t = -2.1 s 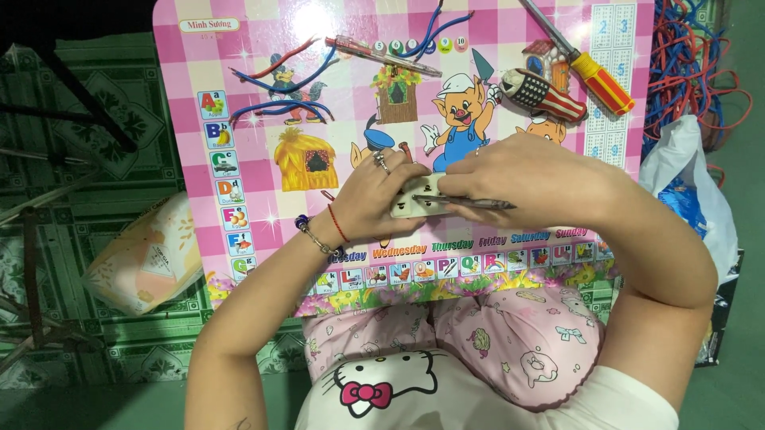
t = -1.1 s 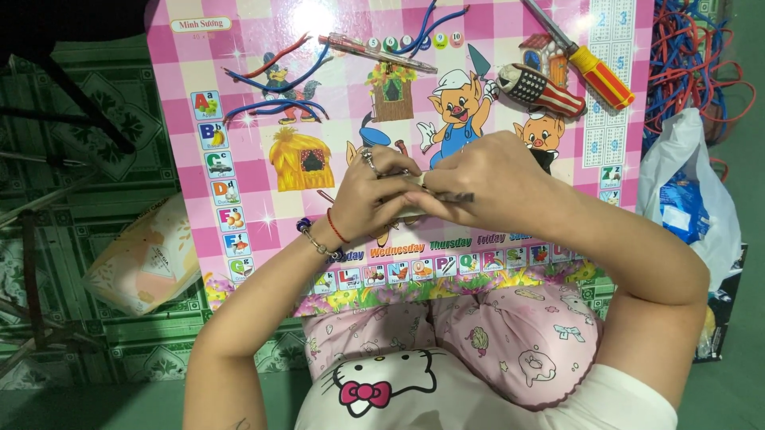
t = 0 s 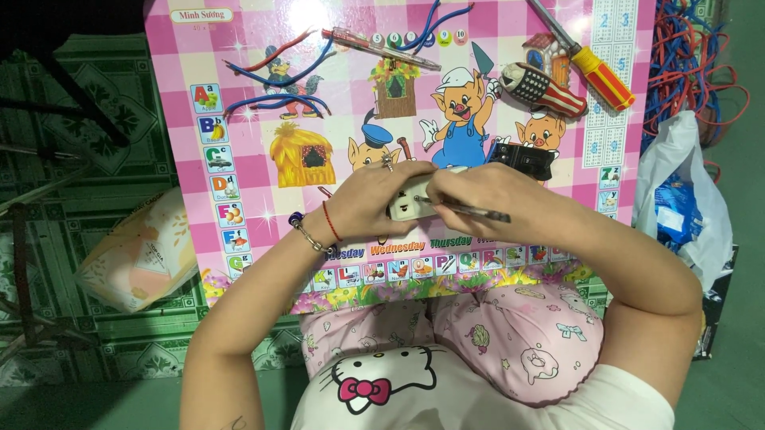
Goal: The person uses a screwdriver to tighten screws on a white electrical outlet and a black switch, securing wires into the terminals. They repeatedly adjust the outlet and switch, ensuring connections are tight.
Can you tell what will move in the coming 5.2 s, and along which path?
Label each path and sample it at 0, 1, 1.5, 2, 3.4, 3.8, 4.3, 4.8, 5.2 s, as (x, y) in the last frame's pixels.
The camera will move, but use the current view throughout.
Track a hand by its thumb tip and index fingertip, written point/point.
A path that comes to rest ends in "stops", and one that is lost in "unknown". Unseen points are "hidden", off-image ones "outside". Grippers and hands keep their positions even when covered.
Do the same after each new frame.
thin metal screwdriver shaft: (466, 209) (473, 201) (459, 197) (471, 216) (491, 206) (479, 206) (473, 211) (464, 194) (474, 218)
left hand: (411, 221)/(430, 165) (411, 224)/(429, 166) (411, 223)/(431, 166) (412, 223)/(432, 167) (416, 225)/(430, 183) (417, 224)/(430, 184) (417, 223)/(430, 182) (415, 226)/(420, 189) (417, 223)/(430, 184)
right hand: (441, 200)/(437, 197) (435, 201)/(444, 197) (430, 203)/(434, 200) (427, 210)/(436, 204) (444, 199)/(449, 203) (438, 203)/(442, 205) (436, 206)/(433, 212) (426, 202)/(421, 189) (439, 213)/(437, 206)

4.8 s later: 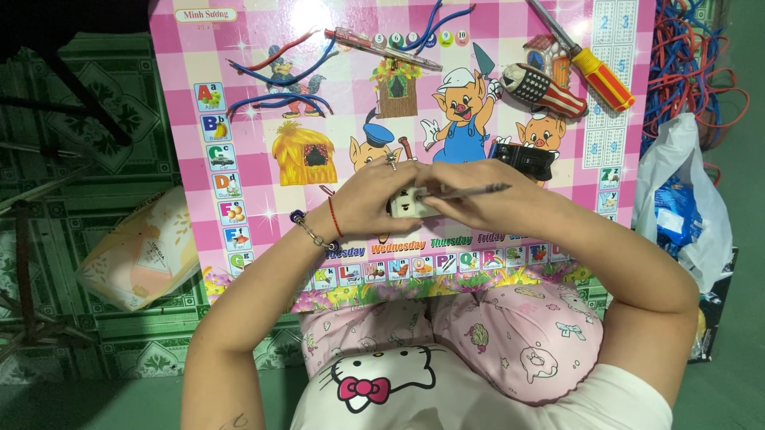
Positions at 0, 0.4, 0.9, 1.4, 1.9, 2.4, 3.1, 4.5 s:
thin metal screwdriver shaft: (466, 192) (475, 216) (484, 224) (540, 201) (512, 191) (501, 207) (473, 194) (477, 204)
white outlet cover: (412, 201) (419, 196) (417, 196) (432, 194) (430, 194) (427, 195) (418, 199) (423, 195)
left hand: (416, 224)/(421, 187) (418, 221)/(431, 182) (414, 208)/(423, 198) (416, 200)/(416, 196) (413, 202)/(409, 200) (416, 223)/(413, 189) stops
right hand: (428, 199)/(423, 187) (441, 211)/(438, 204) (443, 208)/(445, 218) (489, 195)/(477, 205) (463, 188)/(465, 195) (449, 202)/(464, 211) (424, 188)/(451, 202) (440, 201)/(439, 207)

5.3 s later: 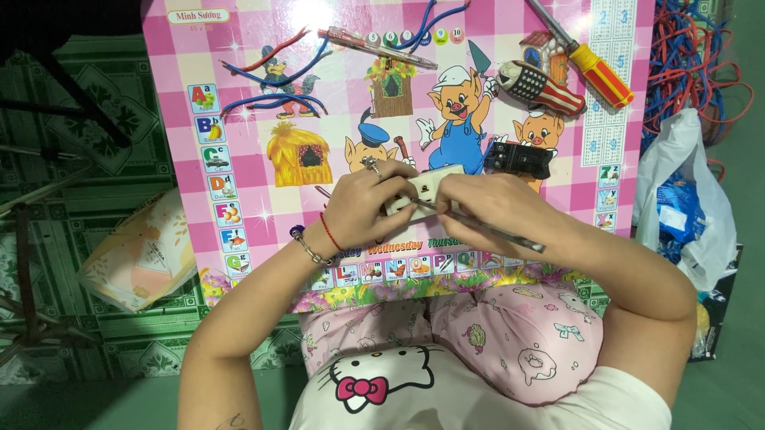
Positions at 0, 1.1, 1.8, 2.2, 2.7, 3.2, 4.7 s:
thin metal screwdriver shaft: (478, 223) (456, 196) (470, 208) (538, 243) (460, 258) (532, 210) (419, 179)
white outlet cover: (424, 192) (420, 191) (427, 194) (475, 217) (419, 247) (429, 240) (419, 187)
black outlet base: hidden hidden hidden (420, 189) (413, 181) (410, 180) (371, 185)
left hand: (412, 206)/(408, 198) (413, 211)/(417, 161) (408, 219)/(425, 160) (411, 223)/(414, 153) (403, 212)/(403, 152) (339, 141)/(338, 95) (355, 143)/(388, 126)
right hand: (445, 215)/(444, 211) (433, 205)/(438, 186) (447, 209)/(457, 200) (494, 248)/(507, 226) (451, 267)/(432, 234) (509, 204)/(506, 196) (430, 206)/(426, 163)

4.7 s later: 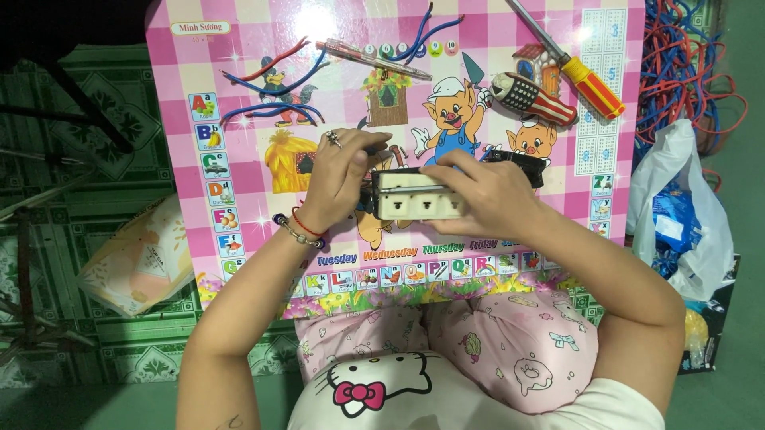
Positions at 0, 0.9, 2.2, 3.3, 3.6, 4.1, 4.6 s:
thin metal screwdriver shaft: (421, 188) (411, 175) (542, 146) (417, 148) (419, 146) (440, 189) (439, 184)
left hand: (358, 153)/(391, 136) (366, 152)/(392, 141) (420, 203)/(415, 201) (420, 201)/(409, 202) (421, 215)/(409, 201) (420, 220)/(407, 199) (422, 221)/(412, 194)
right hand: (432, 215)/(428, 172) (424, 209)/(418, 169) (529, 152)/(523, 146) (427, 156)/(421, 146) (425, 151)/(419, 146) (448, 202)/(438, 194) (444, 203)/(434, 199)

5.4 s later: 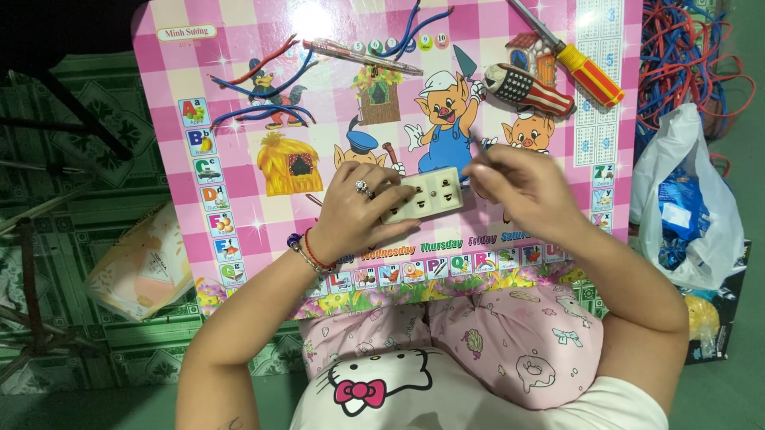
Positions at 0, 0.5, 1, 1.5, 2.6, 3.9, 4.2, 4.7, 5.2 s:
thin metal screwdriver shaft: (483, 155) (491, 205) (452, 221) (455, 222) (458, 216) (438, 206) (435, 203) (442, 202) (445, 194)
left hand: (422, 221)/(410, 192) (422, 223)/(401, 200) (421, 221)/(403, 198) (421, 220)/(403, 196) (413, 211)/(404, 202) (416, 209)/(420, 191) (411, 201)/(418, 189) (416, 208)/(425, 183) (417, 201)/(422, 188)
right hand: (478, 170)/(468, 180) (474, 206)/(465, 206) (439, 223)/(428, 218) (442, 220)/(434, 217) (444, 215)/(436, 211) (418, 207)/(418, 203) (423, 206)/(410, 201) (417, 207)/(416, 204) (414, 199)/(428, 192)

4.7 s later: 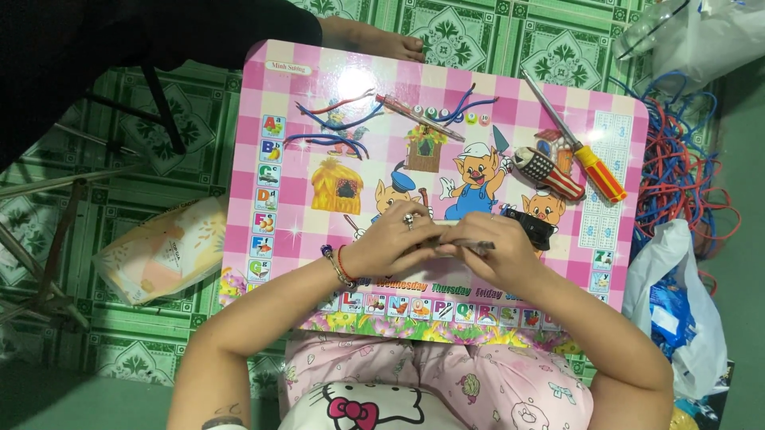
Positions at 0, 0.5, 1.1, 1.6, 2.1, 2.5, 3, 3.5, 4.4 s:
thin metal screwdriver shaft: (465, 242) (466, 238) (473, 230) (470, 233) (447, 235) (444, 233) (447, 231) (444, 229) (438, 225)
white outlet cover: (440, 235) (443, 237) (434, 245) (447, 249) (418, 239) (417, 241) (420, 238) stops
left hand: (435, 250)/(446, 231) (438, 243)/(443, 235) (439, 257)/(447, 225) (434, 259)/(442, 226) (339, 325)/(366, 276) (343, 308)/(367, 281) (408, 317)/(421, 240) (452, 242)/(471, 231) (443, 246)/(455, 214)
right hand: (443, 242)/(442, 240) (440, 237)/(451, 234) (439, 237)/(435, 231) (437, 236)/(457, 237) (431, 242)/(427, 238) (427, 239)/(430, 238) (424, 235)/(436, 236) (436, 236)/(443, 238) (426, 237)/(435, 234)

